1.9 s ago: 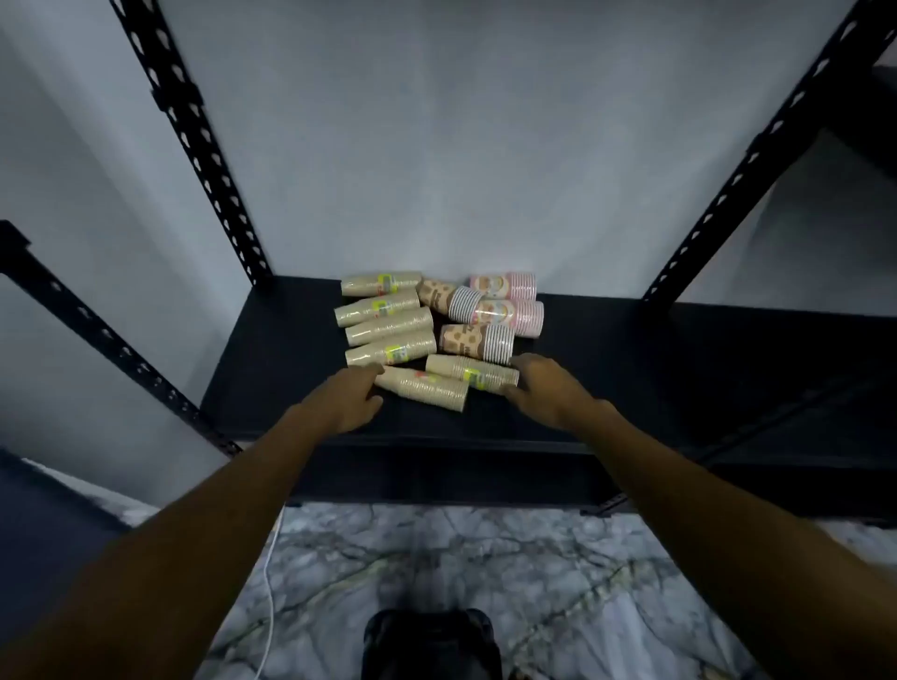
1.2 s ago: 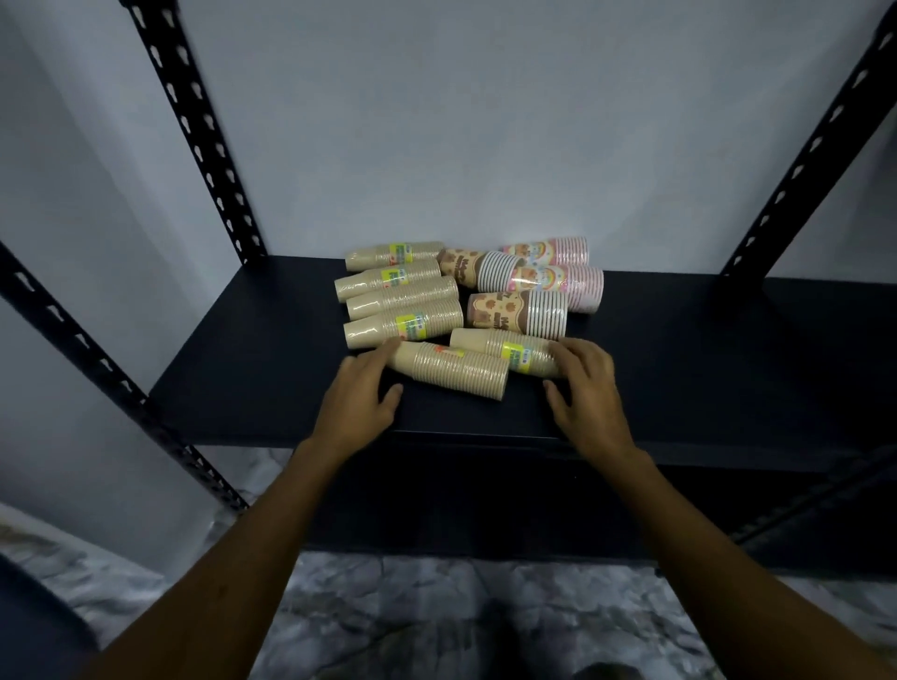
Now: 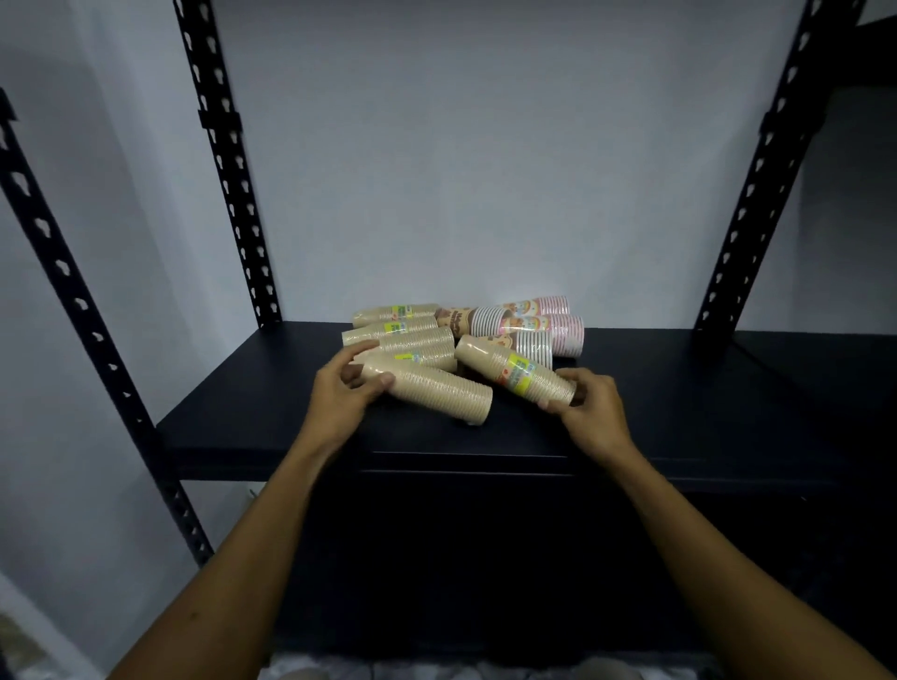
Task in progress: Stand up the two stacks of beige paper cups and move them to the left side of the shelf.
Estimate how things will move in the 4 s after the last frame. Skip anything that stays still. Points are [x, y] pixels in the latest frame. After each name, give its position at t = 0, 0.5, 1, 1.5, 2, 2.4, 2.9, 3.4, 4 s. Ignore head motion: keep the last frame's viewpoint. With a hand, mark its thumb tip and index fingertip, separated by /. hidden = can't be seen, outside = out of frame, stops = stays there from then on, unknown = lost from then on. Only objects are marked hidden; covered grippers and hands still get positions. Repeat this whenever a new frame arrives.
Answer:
stack of beige paper cups: [426, 387] [434, 358] [452, 362] [441, 363] stops
stack of beige paper cups: [516, 372] [476, 356] [493, 361] [495, 361] [492, 361] [489, 361] stops
left hand: [393, 379]/[384, 346] [423, 330]/[408, 295] [455, 383]/[437, 352] [465, 402]/[439, 373] [461, 412]/[442, 378] [449, 419]/[441, 372] [457, 415]/[428, 358] [460, 411]/[431, 366] [451, 413]/[432, 376]
right hand: [539, 407]/[553, 375] [483, 403]/[490, 367] [488, 407]/[493, 377] [483, 407]/[498, 375] stops

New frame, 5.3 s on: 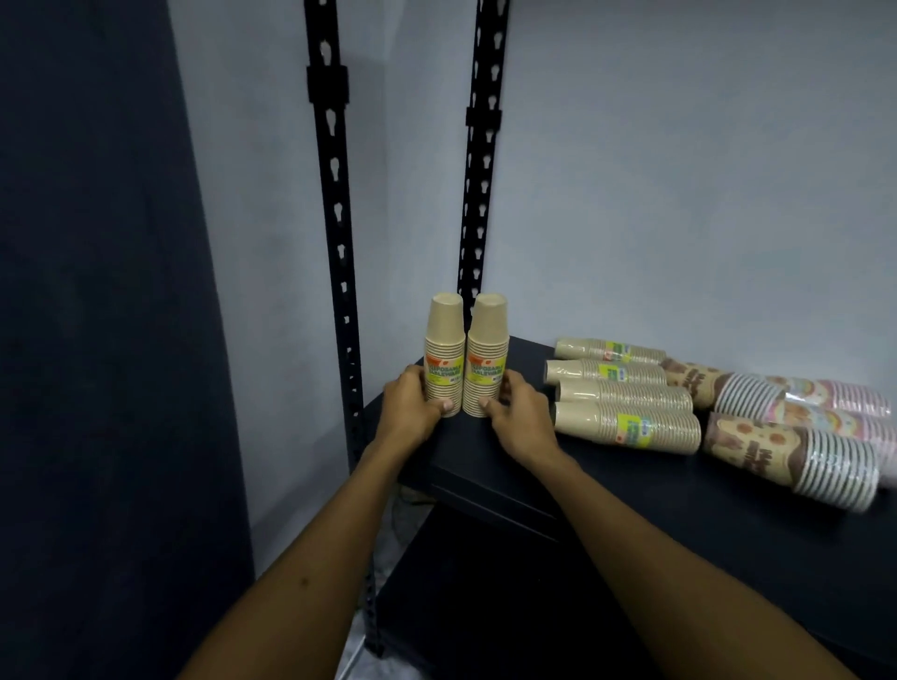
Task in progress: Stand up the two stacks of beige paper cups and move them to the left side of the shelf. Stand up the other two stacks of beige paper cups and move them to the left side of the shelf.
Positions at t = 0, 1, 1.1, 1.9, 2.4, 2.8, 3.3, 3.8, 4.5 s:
stack of beige paper cups: [444, 356] [447, 319] stops
stack of beige paper cups: [485, 356] [481, 320] stops
stack of beige paper cups: [628, 426] [628, 426] [628, 426] [628, 426] [628, 426] [628, 426] [628, 426] [625, 427] [703, 393]
left hand: [453, 402]/[433, 374] [453, 359]/[434, 333] [453, 358]/[433, 336] [453, 364]/[429, 333] [427, 374]/[416, 354] [479, 422]/[475, 407] [544, 427]/[525, 417] [543, 413]/[527, 404] [584, 393]/[557, 385]
right hand: [481, 399]/[493, 377] [483, 359]/[487, 343] [483, 359]/[485, 344] [481, 357]/[491, 340] [483, 390]/[484, 376] [519, 457]/[510, 451] [693, 472]/[684, 435] [645, 457]/[645, 408] [688, 421]/[702, 392]

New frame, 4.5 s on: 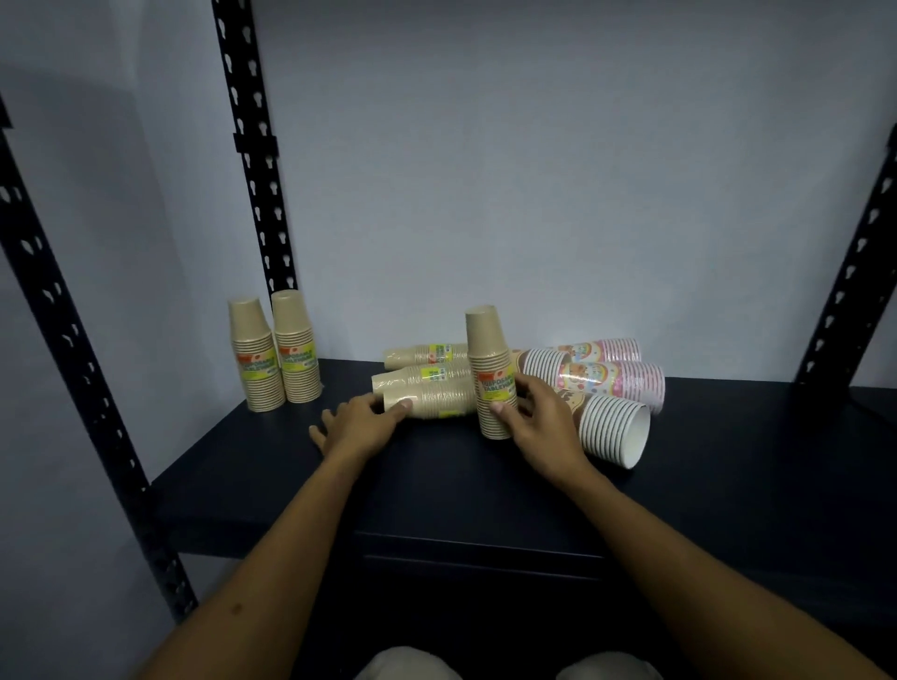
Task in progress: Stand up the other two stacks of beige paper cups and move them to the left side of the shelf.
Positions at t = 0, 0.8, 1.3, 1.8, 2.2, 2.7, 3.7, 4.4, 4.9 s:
stack of beige paper cups: [492, 373] [481, 376] [476, 365] [472, 363] [468, 365] [467, 365] [469, 365] [458, 368] [369, 378]
stack of beige paper cups: [436, 401] [434, 371] [438, 367] [433, 367] [429, 365] [429, 364] [429, 366] [419, 370] [328, 383]
left hand: [406, 399]/[385, 398] [439, 350]/[420, 316] [451, 408]/[434, 373] [438, 415]/[425, 375] [437, 415]/[420, 383] [440, 414]/[418, 384] [439, 415]/[420, 384] [429, 421]/[411, 389] [341, 437]/[320, 404]
right hand: [491, 402]/[500, 373] [476, 409]/[486, 379] [469, 396]/[483, 369] [469, 407]/[480, 367] [466, 407]/[477, 373] [464, 405]/[476, 374] [467, 402]/[475, 371] [457, 406]/[465, 378] [371, 418]/[376, 388]

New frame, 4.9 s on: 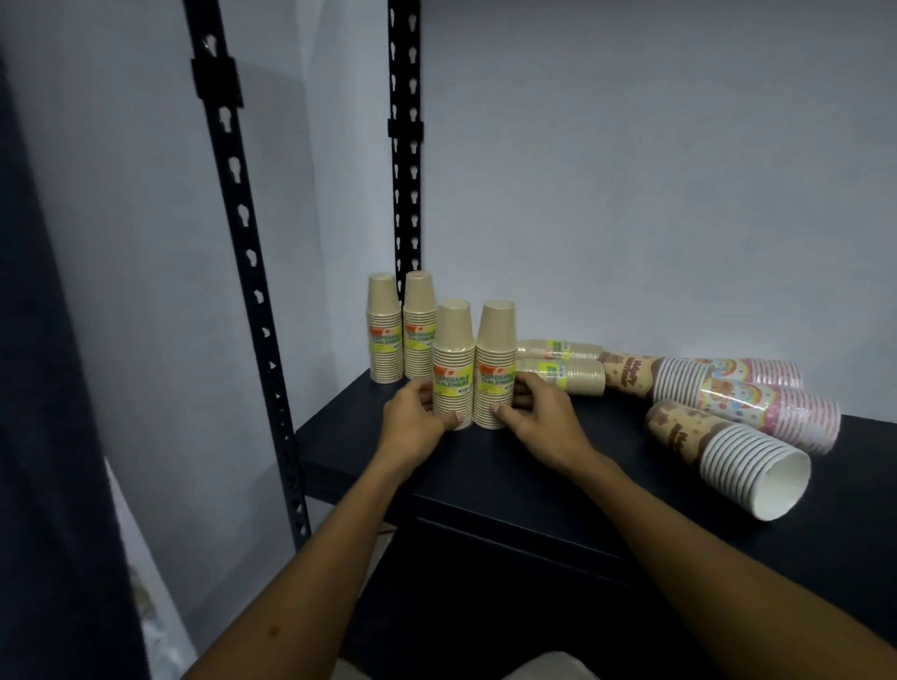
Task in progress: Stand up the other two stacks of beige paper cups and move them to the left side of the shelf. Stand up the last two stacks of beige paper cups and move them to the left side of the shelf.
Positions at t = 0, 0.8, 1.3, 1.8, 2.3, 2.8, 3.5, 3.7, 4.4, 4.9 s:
stack of beige paper cups: [495, 365] [430, 345] stops
stack of beige paper cups: [453, 365] [392, 348] stops
stack of beige paper cups: [554, 376] [554, 376] [554, 376] [554, 376] [554, 376] [554, 376] [554, 376] [553, 365] [641, 348] [659, 343]
left hand: [462, 419]/[442, 383] [408, 393]/[382, 367] [398, 392]/[377, 369] [398, 391]/[377, 368] [394, 394]/[367, 373] [428, 435]/[431, 425] [510, 407]/[485, 403] [510, 405]/[485, 405] [512, 407]/[501, 414] [532, 385]/[522, 367]
right hand: [493, 405]/[499, 376] [431, 382]/[440, 357] [429, 387]/[436, 364] [430, 388]/[437, 362] [435, 389]/[450, 362] [483, 416]/[491, 385] [564, 397]/[570, 348] [558, 397]/[554, 352] [598, 383]/[611, 363] [603, 379]/[619, 359]

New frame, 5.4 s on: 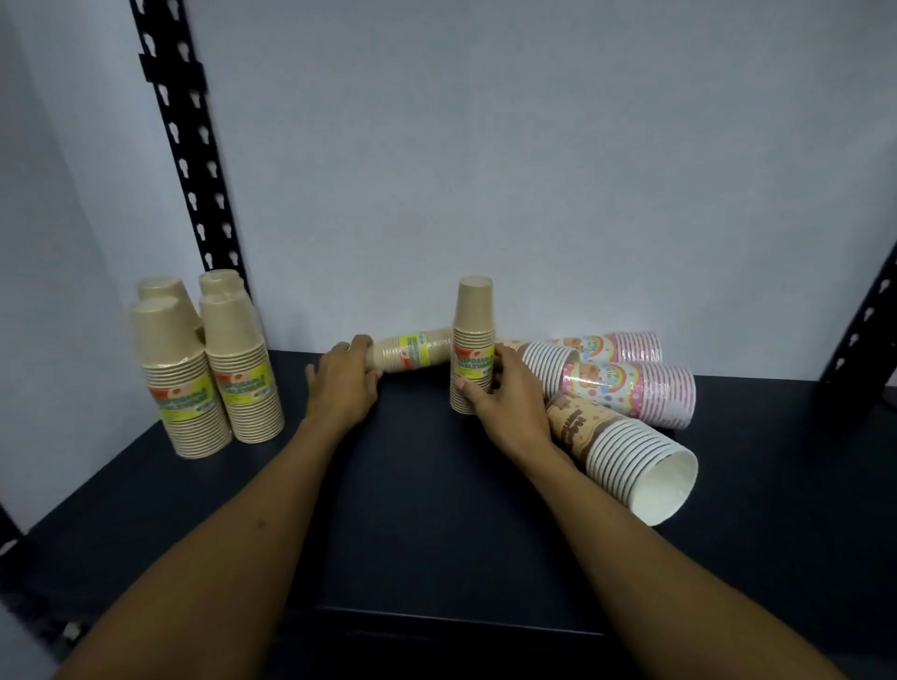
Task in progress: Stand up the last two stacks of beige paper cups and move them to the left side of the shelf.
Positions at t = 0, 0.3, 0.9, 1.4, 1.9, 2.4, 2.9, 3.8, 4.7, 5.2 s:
stack of beige paper cups: [472, 346] [474, 348] [453, 362] [451, 360] [446, 360] [447, 357] [446, 358] [327, 396] [242, 396] [244, 395]
stack of beige paper cups: [418, 349] [412, 363] [381, 365] [399, 358] [398, 358] [399, 359] [399, 359] [265, 409] [167, 417] [171, 416]
left hand: [378, 372]/[368, 348] [374, 385]/[363, 357] [359, 334]/[341, 288] [391, 396]/[387, 361] [412, 404]/[393, 375] [413, 410]/[393, 375] [404, 418]/[388, 377] [285, 474]/[264, 423] [202, 478]/[170, 437] [200, 489]/[174, 443]
right hand: [459, 377]/[477, 349] [458, 379]/[477, 352] [439, 399]/[454, 362] [439, 398]/[450, 358] [440, 411]/[450, 361] [445, 409]/[453, 359] [444, 406]/[450, 360] [334, 448]/[336, 394] [257, 449]/[257, 403] [252, 449]/[263, 408]

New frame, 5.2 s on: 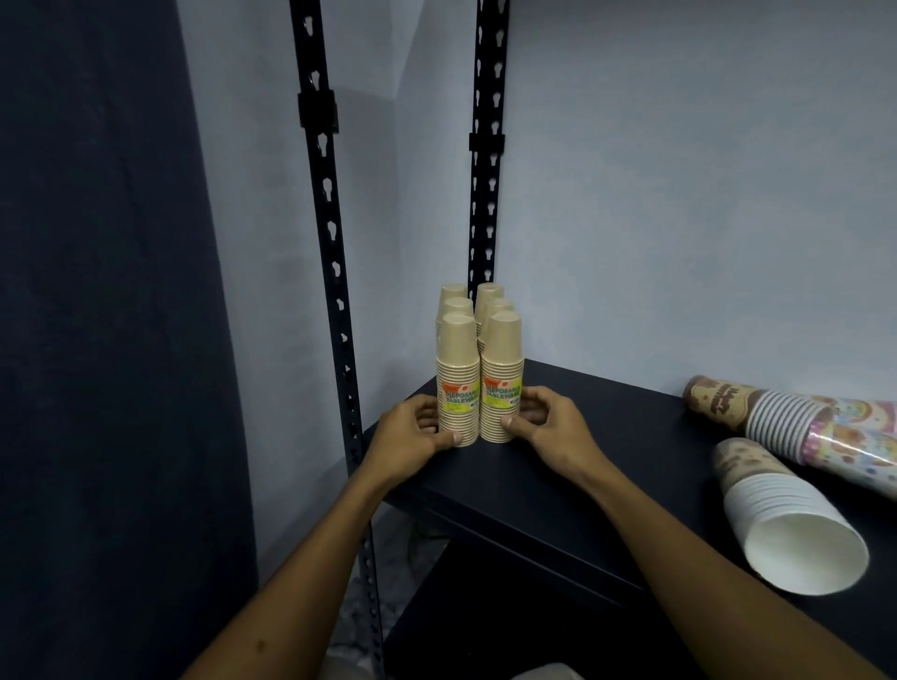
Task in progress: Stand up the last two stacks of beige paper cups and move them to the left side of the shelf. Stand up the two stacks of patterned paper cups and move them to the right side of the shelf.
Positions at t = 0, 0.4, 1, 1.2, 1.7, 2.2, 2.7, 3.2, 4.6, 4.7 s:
stack of brown patterned paper cups: [782, 513] [782, 513] [782, 513] [782, 513] [782, 513] [782, 513] [782, 513] [848, 529] outside outside
stack of pink patterned paper cups: [858, 454] [858, 454] [858, 454] [858, 454] [858, 454] [858, 454] [858, 454] [858, 454] outside outside
left hand: [464, 436]/[447, 401] [460, 433]/[450, 399] [458, 433]/[447, 402] [458, 433]/[447, 399] [448, 448]/[455, 441] [610, 513]/[606, 499] [720, 542]/[705, 517] [741, 519]/[714, 487] [886, 490]/outside [852, 494]/outside
right hand: [500, 418]/[508, 391] [502, 419]/[509, 393] [502, 419]/[512, 396] [503, 420]/[511, 397] [544, 454]/[550, 429] [679, 577]/[663, 550] outside [843, 496]/[875, 523] outside outside

